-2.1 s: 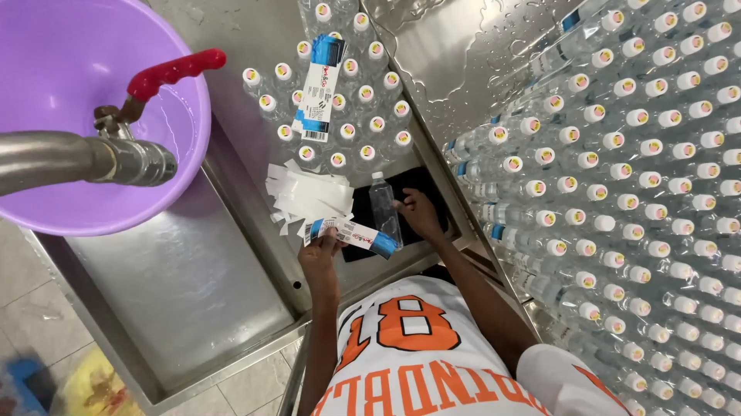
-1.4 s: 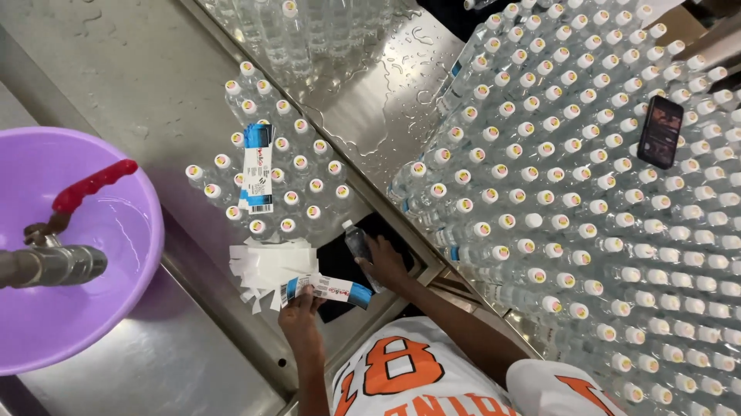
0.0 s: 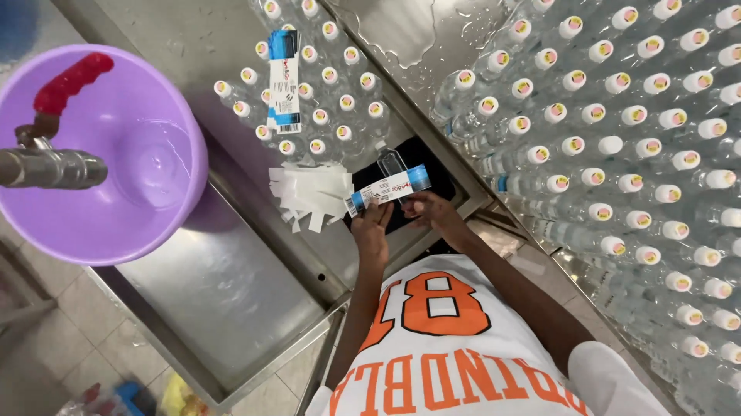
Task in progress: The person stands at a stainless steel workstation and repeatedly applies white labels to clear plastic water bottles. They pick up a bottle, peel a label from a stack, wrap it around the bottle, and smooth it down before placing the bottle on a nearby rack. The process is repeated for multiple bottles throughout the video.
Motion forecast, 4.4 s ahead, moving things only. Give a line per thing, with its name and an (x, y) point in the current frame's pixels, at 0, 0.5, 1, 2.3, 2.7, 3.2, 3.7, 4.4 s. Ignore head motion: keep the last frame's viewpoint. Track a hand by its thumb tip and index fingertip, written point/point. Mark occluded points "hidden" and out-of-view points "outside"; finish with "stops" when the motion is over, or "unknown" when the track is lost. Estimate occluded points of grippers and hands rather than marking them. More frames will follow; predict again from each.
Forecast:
clear plastic water bottle: (396, 174) (396, 174) (396, 174) (396, 174) (396, 174) (402, 185) (406, 207) (413, 226)
blue and white label: (388, 190) (404, 216) (408, 196) (410, 199) (407, 198) (420, 197) (426, 207) (435, 245)
left hand: (375, 202)/(373, 202) (406, 223)/(382, 184) (427, 224)/(422, 221) (398, 207)/(394, 209) (400, 206)/(395, 209) (383, 214)/(382, 209) (415, 209)/(410, 200) (420, 212)/(414, 207)
right hand: (412, 203)/(407, 195) (404, 197)/(409, 196) (424, 194)/(425, 192) (423, 188)/(427, 193) (418, 192)/(425, 193) (413, 206)/(436, 185) (424, 225)/(429, 200) (454, 239)/(441, 245)

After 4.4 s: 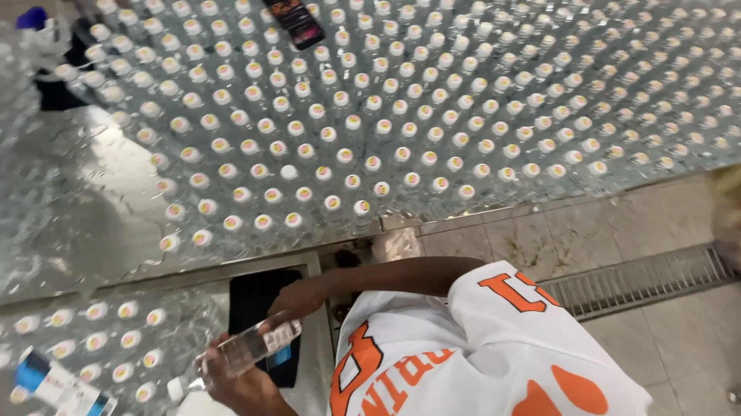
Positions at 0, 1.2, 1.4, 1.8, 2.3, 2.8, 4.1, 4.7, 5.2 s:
clear plastic water bottle: (241, 352) (206, 347) (195, 345) (90, 235) (152, 160) (166, 164) hidden hidden hidden
blue and white label: (278, 337) (211, 368) (204, 366) (95, 263) (155, 173) (166, 174) hidden hidden hidden
clear plastic water bottle: hidden hidden hidden hidden hidden outside (233, 313) (248, 324) (225, 350)
blue and white label: hidden hidden hidden hidden hidden hidden hidden (50, 392) outside
left hand: (210, 351)/(215, 348) (231, 358)/(192, 369) (236, 347)/(193, 362) (191, 377)/(179, 375) (223, 355)/(218, 352) (244, 347)/(240, 348) (115, 414)/outside (104, 414)/(95, 412) outside
right hand: (264, 329)/(288, 329) (176, 388)/(140, 342) (149, 392)/(101, 371) (90, 239)/(53, 213) (139, 146)/(131, 160) (10, 169)/outside (214, 334)/(197, 305) (226, 326)/(224, 300) (213, 344)/(197, 342)

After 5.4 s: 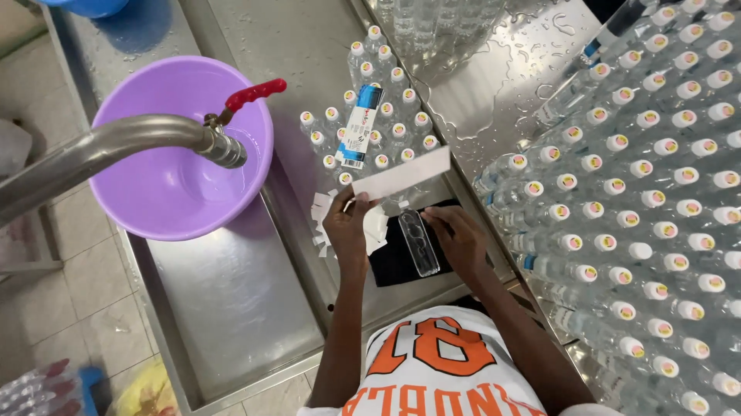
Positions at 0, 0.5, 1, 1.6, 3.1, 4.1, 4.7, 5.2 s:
blue and white label: (401, 176) (433, 227) (449, 237) (456, 249) (452, 234) (467, 251) (455, 263) (454, 241)
left hand: (366, 194)/(359, 184) (418, 227)/(414, 215) (428, 227)/(427, 220) (425, 223)/(425, 199) (432, 231)/(428, 218) (445, 248)/(443, 231) (447, 240)/(443, 228) (442, 234)/(434, 221)
right hand: (427, 215)/(424, 209) (427, 236)/(428, 214) (436, 237)/(440, 223) (446, 226)/(456, 217) (447, 241)/(454, 217) (455, 254)/(454, 237) (456, 240)/(455, 227) (469, 229)/(467, 223)

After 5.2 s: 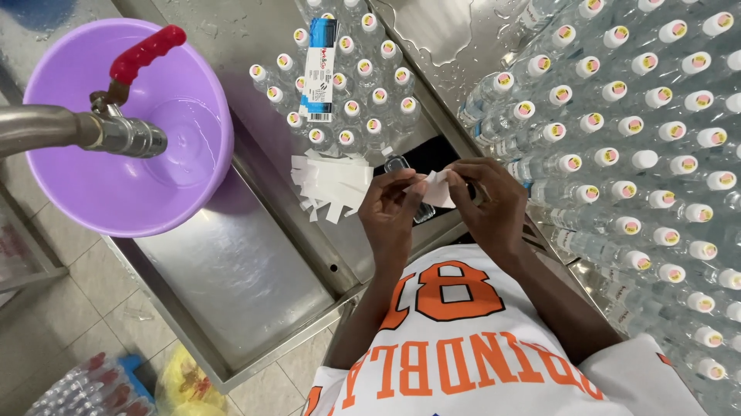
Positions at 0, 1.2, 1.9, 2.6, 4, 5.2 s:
blue and white label: (438, 190) (453, 160) (429, 165) (432, 174) (420, 208) (418, 206)
white label backing strip: hidden hidden (366, 171) (338, 177) stops
left hand: (423, 184)/(412, 171) (436, 196)/(421, 167) (347, 174)/(353, 179) (432, 210)/(421, 189) (406, 220)/(400, 216) (405, 215)/(400, 218)
right hand: (452, 173)/(450, 167) (445, 177)/(446, 173) (473, 163)/(465, 166) (427, 180)/(424, 179) (430, 196)/(439, 201) (426, 193)/(432, 196)

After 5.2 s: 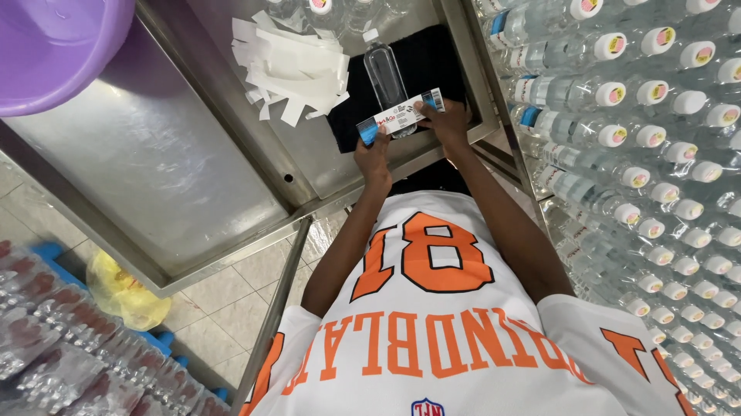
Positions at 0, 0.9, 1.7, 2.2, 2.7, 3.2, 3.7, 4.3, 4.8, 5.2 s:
clear plastic water bottle: (387, 83) (402, 95) (384, 120) (439, 121) (647, 113) (531, 149) outside outside outside hidden
blue and white label: (401, 116) (429, 116) (434, 118) (440, 153) (520, 95) (452, 137) outside outside outside hidden
left hand: (383, 125)/(376, 127) (364, 131)/(352, 123) (396, 76)/(368, 74) (485, 103)/(427, 47) (500, 130)/(479, 76) (451, 132)/(448, 94) (435, 43)/(415, 8) (415, 39)/(402, 25) (373, 67)/(361, 52) (374, 86)/(365, 64)
right hand: (414, 100)/(419, 104) (409, 128)/(446, 82) (402, 132)/(425, 76) (449, 145)/(481, 71) (594, 83)/(661, 27) (521, 177)/(584, 51) outside outside outside outside

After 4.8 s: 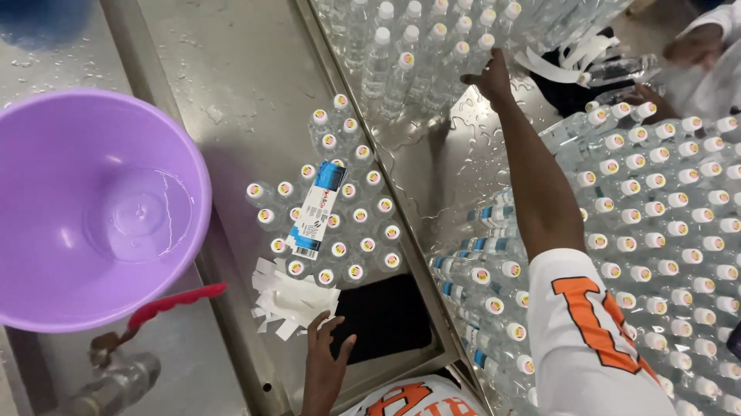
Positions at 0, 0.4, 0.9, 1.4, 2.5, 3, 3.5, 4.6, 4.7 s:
clear plastic water bottle: (470, 72) (484, 102) (412, 327) (367, 358) stops
blue and white label: hidden hidden hidden hidden (317, 216) (324, 254) (398, 360) outside outside
left hand: (351, 335)/(344, 318) (350, 356)/(345, 335) (311, 372)/(305, 358) (326, 374)/(323, 363) (314, 264)/(313, 253) (286, 292)/(280, 279) (358, 377)/(342, 350) outside/(388, 413) outside
right hand: (458, 77)/(491, 46) (473, 95)/(508, 87) (401, 334)/(426, 298) (388, 311)/(400, 305) outside outside outside outside/(396, 408) outside/(396, 405)

